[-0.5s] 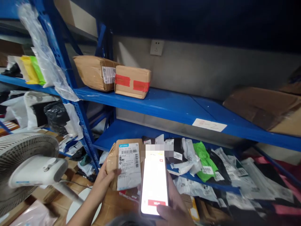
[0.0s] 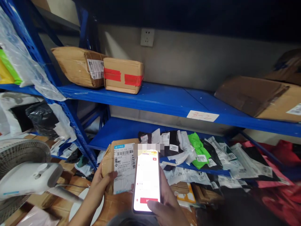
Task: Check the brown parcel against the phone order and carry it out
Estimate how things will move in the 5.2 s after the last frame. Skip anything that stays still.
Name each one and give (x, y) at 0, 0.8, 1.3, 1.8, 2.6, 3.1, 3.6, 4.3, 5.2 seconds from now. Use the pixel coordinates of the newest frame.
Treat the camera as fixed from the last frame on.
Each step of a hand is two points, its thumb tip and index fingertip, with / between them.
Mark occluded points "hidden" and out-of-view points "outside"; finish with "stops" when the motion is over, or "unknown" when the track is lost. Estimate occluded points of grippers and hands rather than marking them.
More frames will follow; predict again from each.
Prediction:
smartphone: (147, 180) (148, 182) (146, 182) (147, 190) (149, 192) (149, 191) (147, 190) (147, 189) (145, 187)
left hand: (117, 168)/(111, 153) (119, 170)/(113, 156) (116, 171)/(111, 158) (117, 172)/(111, 159) (116, 174)/(109, 158) (116, 175)/(111, 159) (115, 174)/(111, 158) (114, 173)/(109, 157) (112, 171)/(108, 155)
right hand: (149, 203)/(151, 163) (143, 202)/(148, 162) (147, 203)/(152, 164) (153, 174)/(151, 167) (152, 215)/(151, 172) (152, 214)/(153, 170) (148, 212)/(151, 168) (148, 210)/(151, 169) (143, 206)/(150, 167)

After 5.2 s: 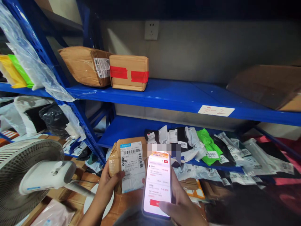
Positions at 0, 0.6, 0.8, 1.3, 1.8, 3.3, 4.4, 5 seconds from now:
brown cardboard parcel with blue-and-white label: (128, 164) (126, 163) (126, 163) (125, 163) (123, 163) (123, 166) (120, 167) (120, 168)
left hand: (125, 168)/(118, 153) (123, 166)/(118, 156) (123, 166)/(118, 155) (122, 166)/(115, 154) (121, 166)/(115, 154) (119, 169)/(113, 158) (116, 171)/(111, 161) (114, 173)/(110, 161)
right hand: (159, 203)/(160, 165) (159, 205)/(159, 160) (159, 204)/(159, 160) (161, 188)/(158, 159) (169, 166)/(156, 160) (161, 184)/(156, 164) (158, 179)/(157, 167) (161, 171)/(155, 164)

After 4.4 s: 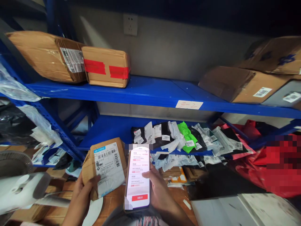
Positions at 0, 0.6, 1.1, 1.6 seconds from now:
right hand: (142, 173)/(141, 162) (144, 165)/(140, 159) (136, 182)/(136, 164) (142, 169)/(138, 166)

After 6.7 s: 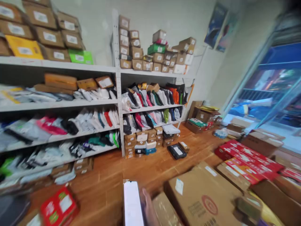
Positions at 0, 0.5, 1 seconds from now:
smartphone: (133, 205) (154, 149) (161, 129)

